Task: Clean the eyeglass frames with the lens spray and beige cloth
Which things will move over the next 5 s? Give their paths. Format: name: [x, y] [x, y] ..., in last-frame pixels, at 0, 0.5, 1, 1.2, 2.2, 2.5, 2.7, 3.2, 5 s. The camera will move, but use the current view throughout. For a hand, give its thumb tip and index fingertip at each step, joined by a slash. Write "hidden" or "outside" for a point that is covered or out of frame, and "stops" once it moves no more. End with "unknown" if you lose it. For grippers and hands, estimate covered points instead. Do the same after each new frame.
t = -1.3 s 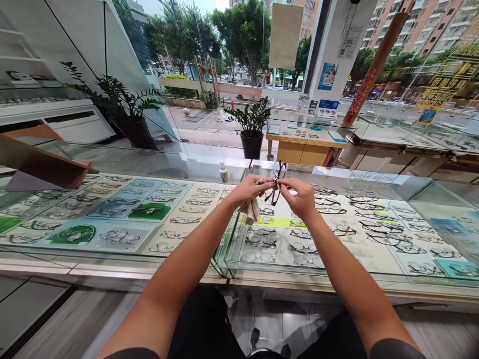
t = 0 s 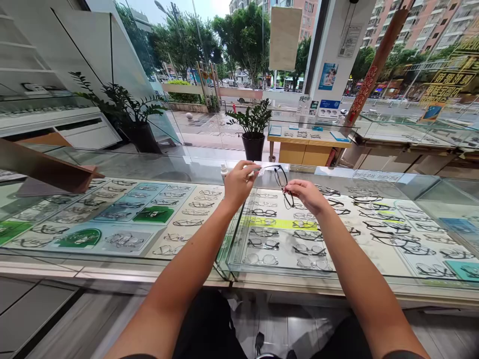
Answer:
black-framed eyeglasses: [283, 185] [287, 180] [289, 177] [298, 170] [307, 168] [307, 169] [306, 170] [290, 180] [292, 180]
small lens spray bottle: [224, 173] [224, 173] [224, 173] [224, 173] [223, 173] [223, 173] [226, 171] [258, 183] [261, 187]
left hand: [256, 171]/[259, 166] [277, 187]/[283, 180] [277, 188]/[276, 181] [277, 189]/[273, 186] [229, 174]/[214, 167] [232, 174]/[224, 169] [233, 174]/[230, 173] [252, 160]/[260, 186] [267, 175]/[261, 187]
right hand: [286, 187]/[287, 188] [290, 181]/[290, 182] [294, 178]/[292, 178] [301, 173]/[299, 173] [312, 170]/[308, 171] [311, 172]/[308, 172] [309, 172]/[308, 174] [286, 181]/[289, 184] [289, 179]/[291, 183]

